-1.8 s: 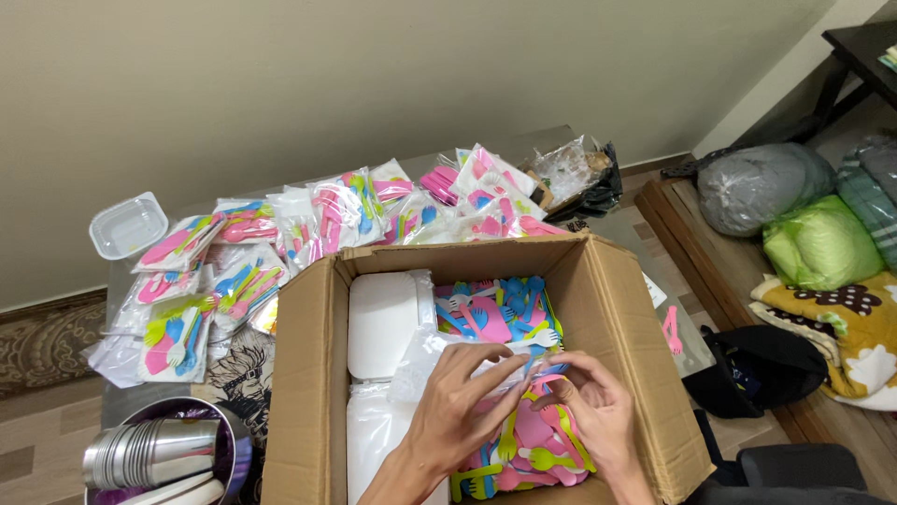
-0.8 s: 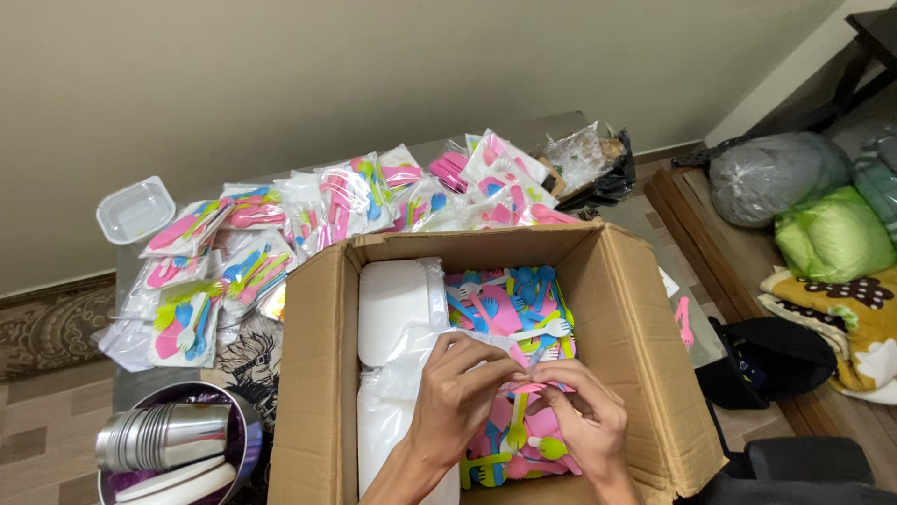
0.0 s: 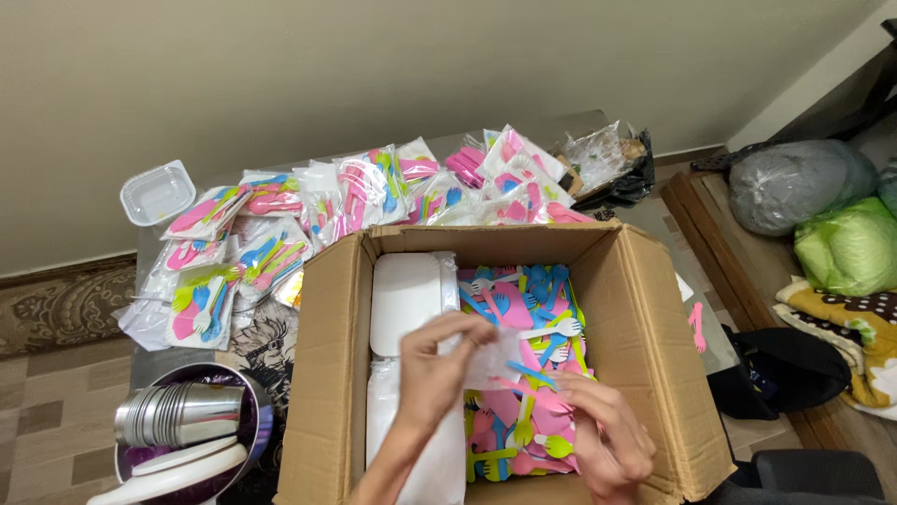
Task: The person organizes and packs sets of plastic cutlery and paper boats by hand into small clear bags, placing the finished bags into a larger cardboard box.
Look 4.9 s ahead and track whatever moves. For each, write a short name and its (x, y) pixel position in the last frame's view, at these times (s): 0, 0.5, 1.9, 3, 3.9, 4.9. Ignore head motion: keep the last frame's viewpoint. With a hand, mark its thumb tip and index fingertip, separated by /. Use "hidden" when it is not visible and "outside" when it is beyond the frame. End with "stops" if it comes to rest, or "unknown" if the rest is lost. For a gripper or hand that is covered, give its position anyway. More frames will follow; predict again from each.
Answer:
clear bag with white napkin: (484, 358) (470, 343) (513, 378) (524, 371) (528, 368) (533, 387)
left hand: (491, 331)/(495, 329) (437, 304)/(448, 299) (483, 317)/(498, 314) (494, 326)/(498, 310) (500, 334)/(513, 339) (507, 339)/(515, 333)
right hand: (578, 391)/(562, 395) (587, 367)/(603, 344) (634, 313)/(606, 311) (583, 343)/(581, 334) (602, 361)/(586, 357) (595, 356)/(594, 338)

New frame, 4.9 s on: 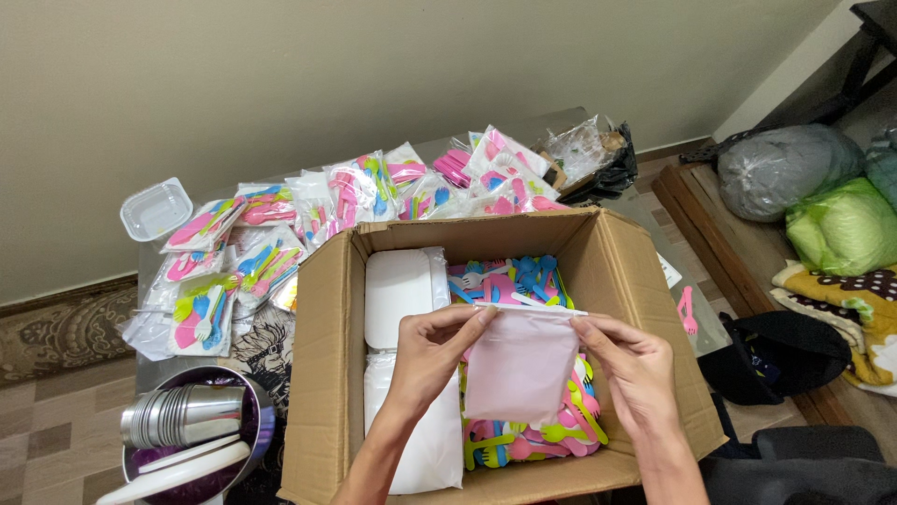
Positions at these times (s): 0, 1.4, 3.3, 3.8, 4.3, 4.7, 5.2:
clear bag with white napkin: (520, 363) (483, 348) hidden hidden hidden hidden hidden
clear bag for pink knives: (453, 163) (453, 163) (453, 163) (469, 159) (459, 164) (439, 148) (406, 127)
bunch of pink plastic knives: (453, 166) (453, 166) (453, 166) (468, 165) (455, 175) (434, 164) (399, 144)
left hand: (491, 316)/(498, 311) (419, 280)/(417, 268) (486, 165)/(480, 171) (489, 138)/(465, 131) (484, 139)/(470, 143) (450, 122)/(442, 123) (407, 104)/(394, 103)
right hand: (579, 331)/(578, 315) (510, 348)/(505, 346) (503, 161)/(506, 125) (510, 161)/(508, 136) (497, 172)/(495, 151) (499, 170)/(497, 147) (513, 160)/(516, 138)

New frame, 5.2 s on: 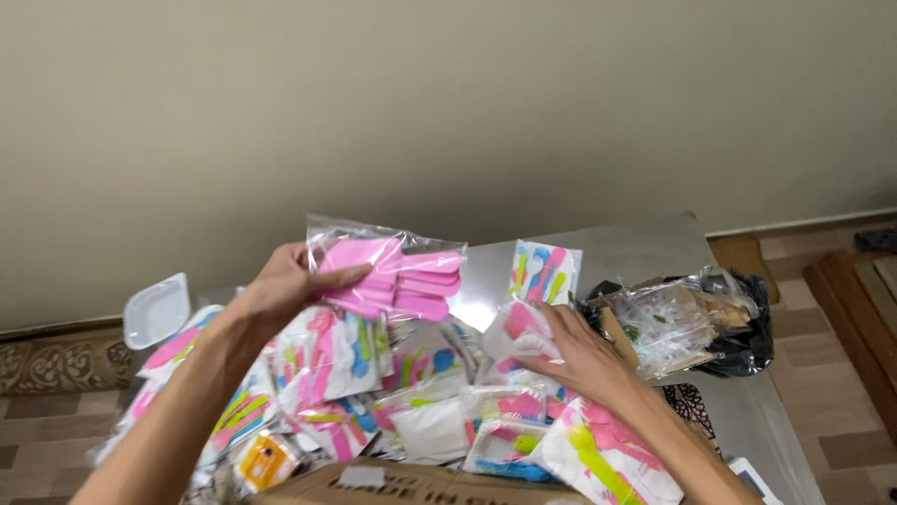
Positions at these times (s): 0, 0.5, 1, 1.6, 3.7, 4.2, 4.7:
clear bag for pink knives: (388, 268) outside outside outside outside (855, 441) outside
bunch of pink plastic knives: (388, 276) outside outside outside stops
left hand: (356, 279)/(351, 262) outside outside outside unknown
right hand: (515, 367)/(534, 310) (614, 436)/(599, 386) outside outside outside outside outside

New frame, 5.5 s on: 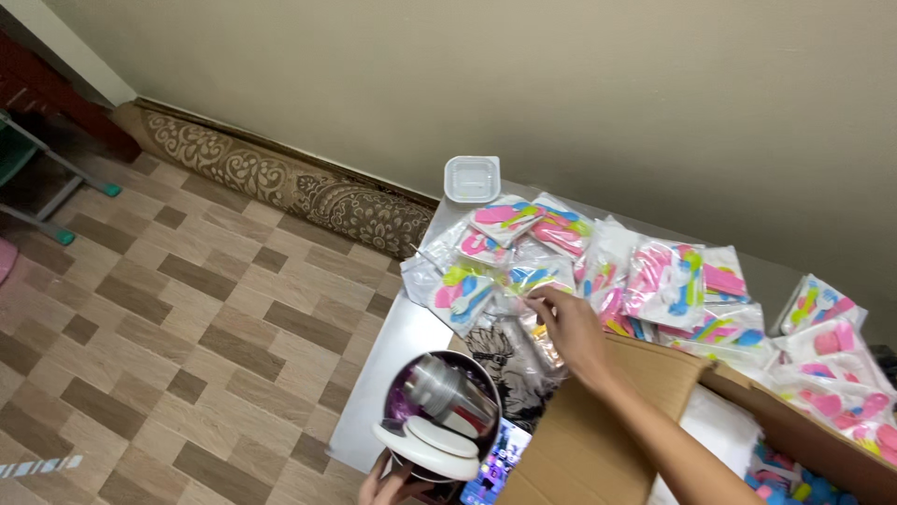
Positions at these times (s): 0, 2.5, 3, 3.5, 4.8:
clear bag for pink knives: (533, 330) (427, 298) stops
clear cutlery-set bag with white napkin: (461, 295) (455, 243) (477, 291) (636, 373) outside
bunch of colorful plastic forks and spoons: (461, 293) (457, 242) (481, 291) (628, 353) hidden
steel pot holding stacked cups and white lids: (443, 412) (392, 349) stops
right hand: (527, 303)/(526, 301) (455, 264)/(463, 276) (492, 298)/(501, 312) (600, 449)/(576, 450) outside

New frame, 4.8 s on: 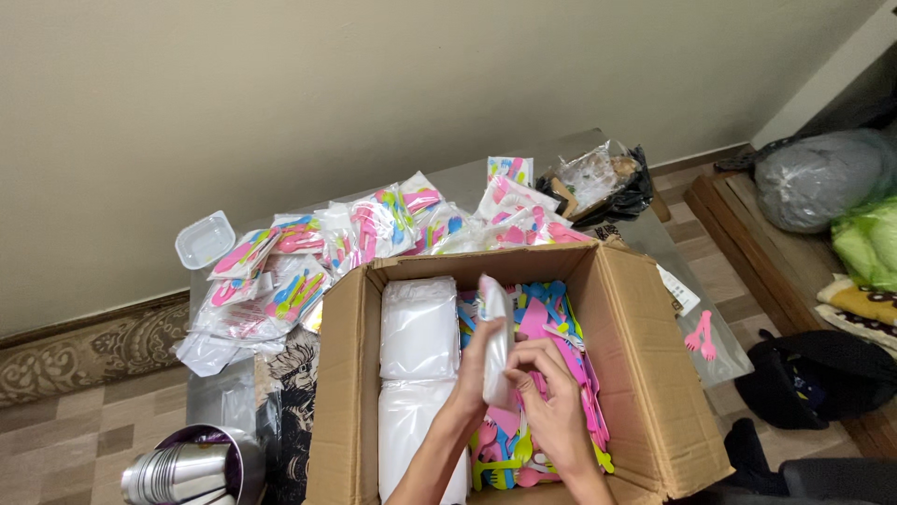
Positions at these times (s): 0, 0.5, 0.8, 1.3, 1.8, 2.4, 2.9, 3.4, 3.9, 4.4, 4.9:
clear cutlery-set bag with white napkin: (496, 341) (493, 334) (485, 338) (476, 337) (499, 332) (548, 316) (524, 275) (557, 294) (464, 246) (331, 284) (419, 362)
white paper boat: hidden hidden hidden hidden hidden (582, 340) (620, 391) (621, 398) (541, 367) (417, 323) (407, 319)
bunch of colorful plastic forks and spoons: hidden hidden hidden hidden (476, 318) (527, 326) (522, 307) (522, 405) hidden hidden hidden
left hand: (494, 321)/(516, 334) (477, 305)/(523, 321) (469, 310)/(518, 321) (445, 301)/(475, 307) (490, 300)/(463, 286) (489, 280)/(490, 274) (491, 241)/(492, 235) (534, 267)/(544, 271) (391, 219)/(386, 210) (282, 295)/(285, 293) (424, 339)/(427, 333)
right hand: (507, 368)/(504, 372) (542, 384)/(526, 388) (538, 391)/(524, 395) (546, 399)/(547, 396) (529, 389)/(542, 364) (599, 373)/(600, 365) (649, 428)/(653, 428) (648, 431)/(661, 419) (566, 404)/(585, 369) (435, 348)/(456, 325) (453, 373)/(474, 293)

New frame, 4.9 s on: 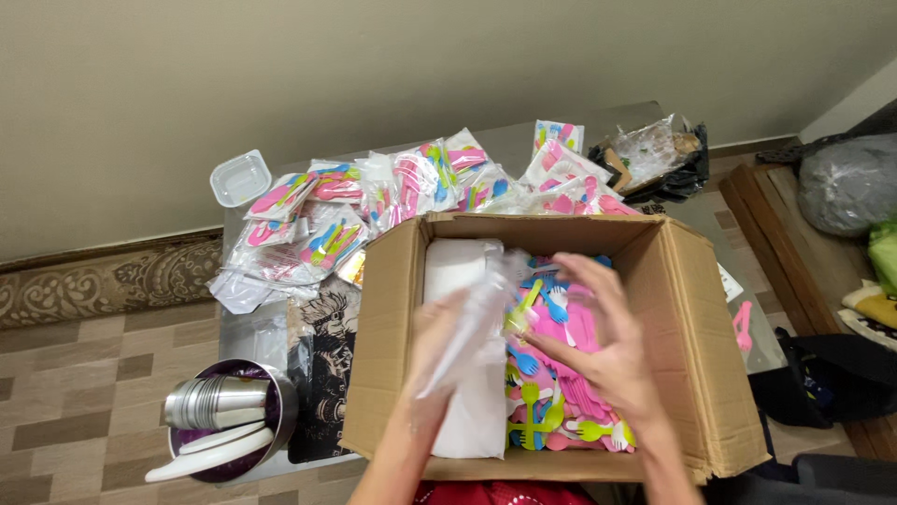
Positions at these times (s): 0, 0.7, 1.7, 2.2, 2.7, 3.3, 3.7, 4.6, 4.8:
clear cutlery-set bag with white napkin: (474, 325) (575, 368) (576, 355) (581, 348) (572, 332) (583, 358) (586, 364) (585, 359) (607, 354)
left hand: (483, 303)/(482, 297) (573, 315)/(569, 321) (547, 301)/(542, 289) (567, 294)/(571, 295) (573, 295)/(573, 285) (563, 307)/(560, 297) (565, 311)/(560, 295) (555, 312)/(554, 296) (564, 370)/(560, 358)
right hand: (523, 340)/(552, 261) (602, 337)/(612, 328) (636, 330)/(636, 323) (631, 336)/(633, 321) (662, 316)/(657, 312) (638, 329)/(640, 323) (642, 328)/(648, 320) (638, 319)/(643, 311) (671, 305)/(674, 302)

